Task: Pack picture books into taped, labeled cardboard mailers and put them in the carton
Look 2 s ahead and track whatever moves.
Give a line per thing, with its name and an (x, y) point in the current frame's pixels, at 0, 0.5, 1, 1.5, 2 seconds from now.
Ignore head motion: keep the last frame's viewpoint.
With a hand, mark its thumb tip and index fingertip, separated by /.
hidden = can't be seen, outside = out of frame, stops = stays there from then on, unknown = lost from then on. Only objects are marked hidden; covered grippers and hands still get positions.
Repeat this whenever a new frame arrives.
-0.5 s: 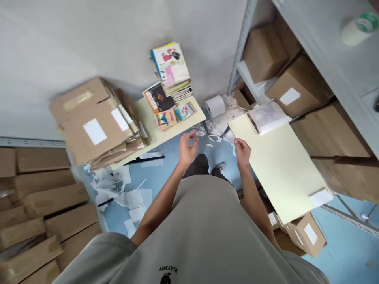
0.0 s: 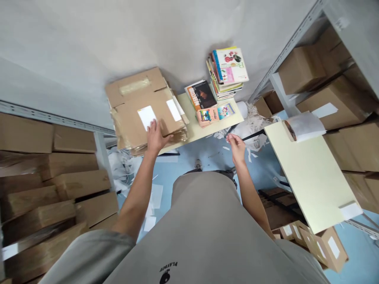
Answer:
flattened cardboard mailer with white labels: (144, 106) (127, 100) (92, 78) (125, 103) (92, 103)
left hand: (175, 134)/(159, 119) (128, 121)/(133, 108) (57, 90)/(64, 77) (125, 117)/(135, 107) (67, 119)/(68, 111)
right hand: (229, 134)/(227, 135) (191, 130)/(194, 132) (183, 129)/(182, 123) (178, 138)/(174, 129) (184, 130)/(186, 122)

